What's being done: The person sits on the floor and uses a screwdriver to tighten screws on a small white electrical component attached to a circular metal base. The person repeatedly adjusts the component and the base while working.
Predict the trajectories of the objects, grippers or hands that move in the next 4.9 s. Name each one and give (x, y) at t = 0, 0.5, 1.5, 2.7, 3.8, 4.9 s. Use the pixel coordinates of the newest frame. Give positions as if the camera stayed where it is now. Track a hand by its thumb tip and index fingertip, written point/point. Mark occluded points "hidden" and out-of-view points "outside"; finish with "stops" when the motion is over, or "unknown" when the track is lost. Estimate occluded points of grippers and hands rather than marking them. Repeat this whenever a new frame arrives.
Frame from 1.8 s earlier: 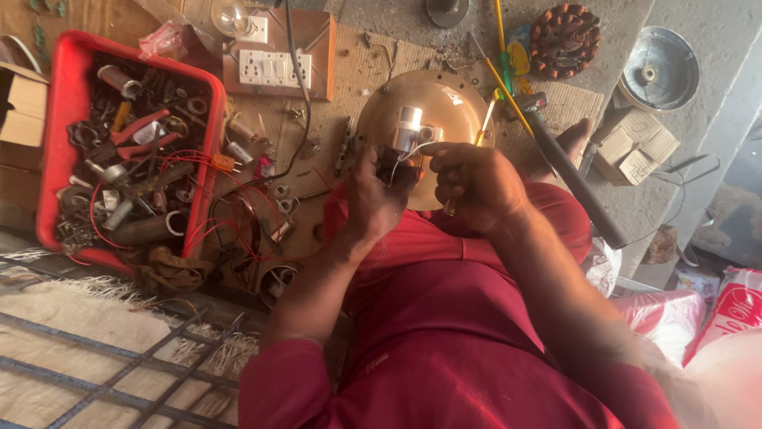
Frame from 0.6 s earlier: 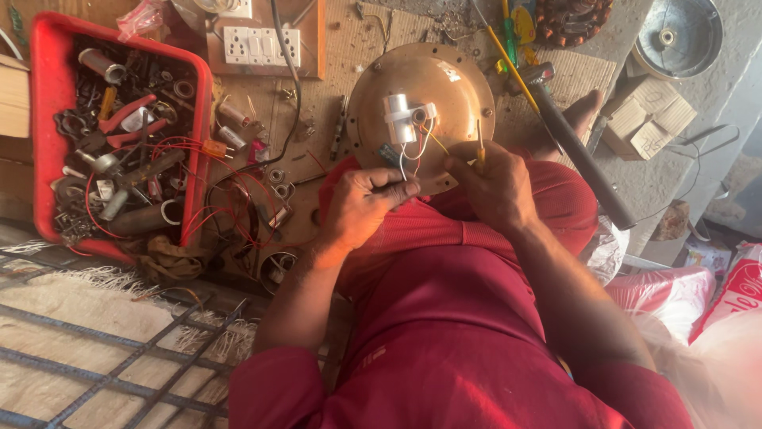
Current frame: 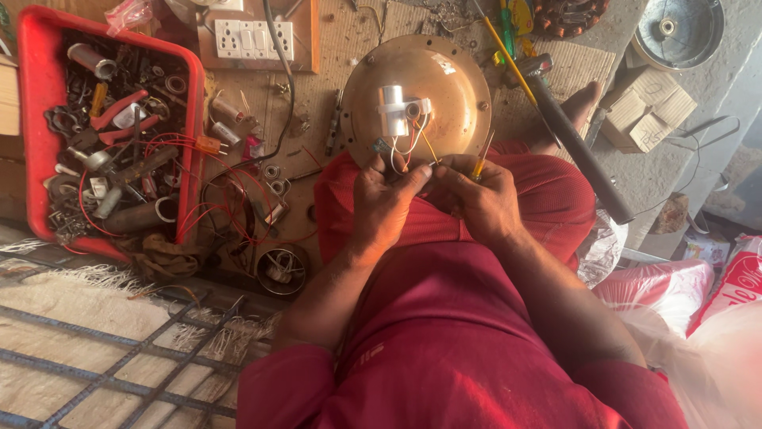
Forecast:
small yellow-handled screwdriver: (479, 167) (477, 165) (465, 180) (472, 171) (476, 175) (468, 169)
left hand: (423, 166)/(405, 166) (422, 170)/(403, 171) (429, 159)/(409, 142) (427, 154)/(405, 143) (430, 154)/(407, 143) (434, 171)/(453, 145)
right hand: (443, 169)/(436, 171) (444, 175)/(436, 169) (443, 170)/(444, 152) (447, 166)/(448, 164) (451, 157)/(444, 163) (448, 164)/(450, 159)

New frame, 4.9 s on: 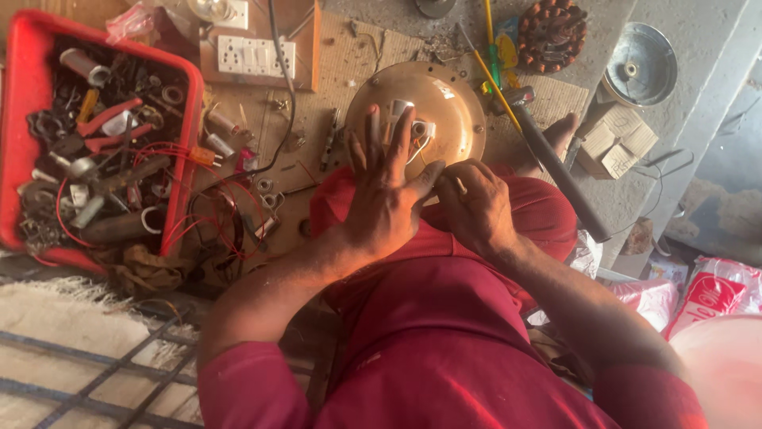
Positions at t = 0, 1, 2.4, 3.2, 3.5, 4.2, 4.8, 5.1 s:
small yellow-handled screwdriver: (460, 185) (474, 163) (464, 161) (498, 164) (486, 174) (467, 161) (494, 166) (488, 166)
left hand: (428, 186)/(447, 161) (422, 171)/(432, 162) (431, 168)/(441, 155) (439, 169)/(434, 164) (441, 168)/(436, 164) (436, 166)/(445, 151) stops
right hand: (441, 179)/(443, 175) (452, 166)/(447, 170) (445, 154)/(452, 166) (470, 163)/(466, 157) (452, 169)/(455, 155) (450, 154)/(453, 149) (468, 159)/(454, 162) (462, 158)/(448, 159)

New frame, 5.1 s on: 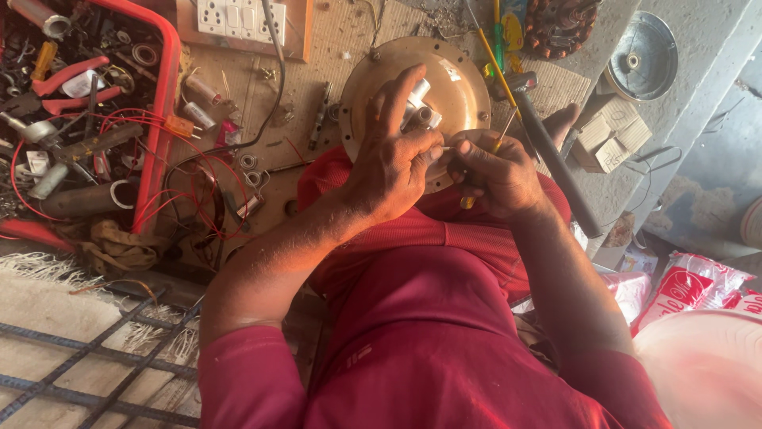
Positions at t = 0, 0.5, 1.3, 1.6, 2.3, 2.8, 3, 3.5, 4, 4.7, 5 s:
small yellow-handled screwdriver: (493, 151) (486, 158) (493, 128) (501, 147) (462, 164) (457, 157) (457, 158) (458, 157) (460, 153) (467, 153) (461, 156)
left hand: (437, 151)/(437, 146) (433, 153)/(431, 148) (416, 156)/(420, 140) (412, 144)/(413, 131) (410, 139)/(410, 127) (411, 136)/(408, 126) stops
right hand: (466, 141)/(450, 142) (456, 144)/(444, 149) (468, 134)/(486, 86) (502, 157)/(501, 139) (478, 176)/(473, 163) (465, 178)/(463, 162) (463, 179)/(461, 164) (461, 178)/(461, 165) (464, 169)/(466, 152) stops

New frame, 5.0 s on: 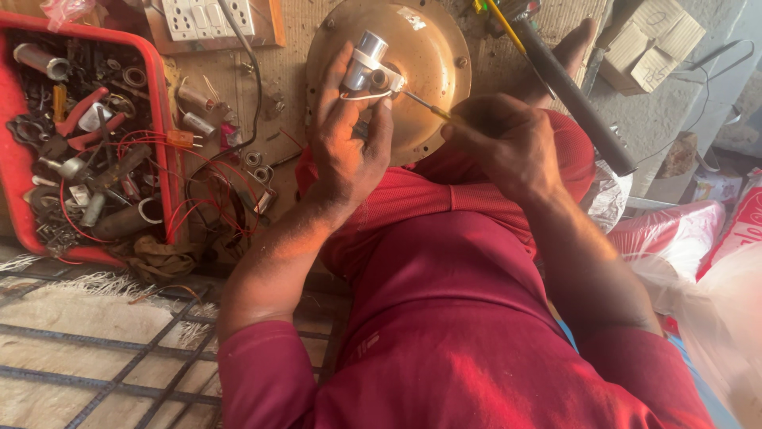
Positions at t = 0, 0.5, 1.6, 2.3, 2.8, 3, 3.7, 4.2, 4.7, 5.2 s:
right hand: (447, 124)/(456, 110) (461, 117)/(448, 134) (444, 124)/(454, 112) (454, 110)/(451, 126) (450, 132)/(458, 105) (451, 129)/(453, 111) (452, 138)/(457, 113) (452, 127)/(462, 103) (455, 124)/(458, 111) (453, 125)/(455, 114)

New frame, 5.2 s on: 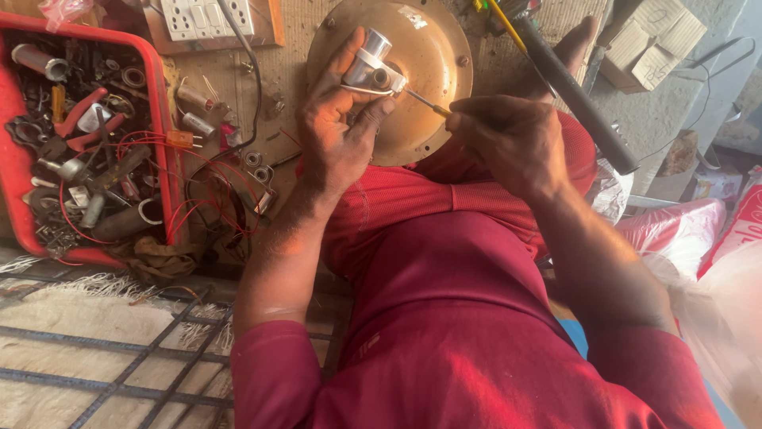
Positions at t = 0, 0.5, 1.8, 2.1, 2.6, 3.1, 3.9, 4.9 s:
right hand: (455, 122)/(457, 111) (460, 133)/(459, 111) (459, 116)/(444, 128) (455, 131)/(458, 115) (450, 133)/(454, 119) (446, 145)/(454, 122) (447, 129)/(452, 114) (453, 119)/(448, 128)

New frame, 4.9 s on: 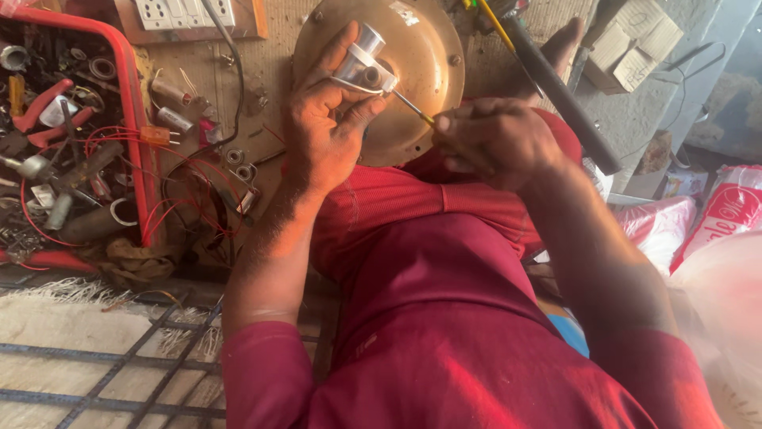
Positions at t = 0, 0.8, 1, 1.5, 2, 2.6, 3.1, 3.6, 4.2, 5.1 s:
round bronze fan motor with white capacitor: (379, 77) (379, 70) (374, 76) (376, 72) (377, 78) (358, 91) (354, 104) (408, 210) (394, 194) (404, 230)
small yellow-handled screwdriver: (437, 126) (439, 120) (426, 114) (438, 117) (434, 114) (490, 53) (444, 72) (492, 174) (468, 162) (405, 187)
left hand: (382, 104)/(376, 99) (381, 100)/(374, 95) (379, 95)/(373, 91) (380, 99)/(375, 90) (377, 97)/(374, 93) (282, 83)/(284, 80) (280, 97)/(282, 112) (334, 198)/(340, 184) (333, 186)/(331, 183) (379, 184)/(384, 170)
right hand: (444, 119)/(439, 128) (452, 112)/(450, 115) (439, 119)/(434, 115) (441, 131)/(440, 124) (441, 121)/(443, 116) (450, 81)/(451, 80) (430, 75)/(421, 76) (476, 192)/(471, 178) (460, 168)/(458, 191) (397, 200)/(393, 179)

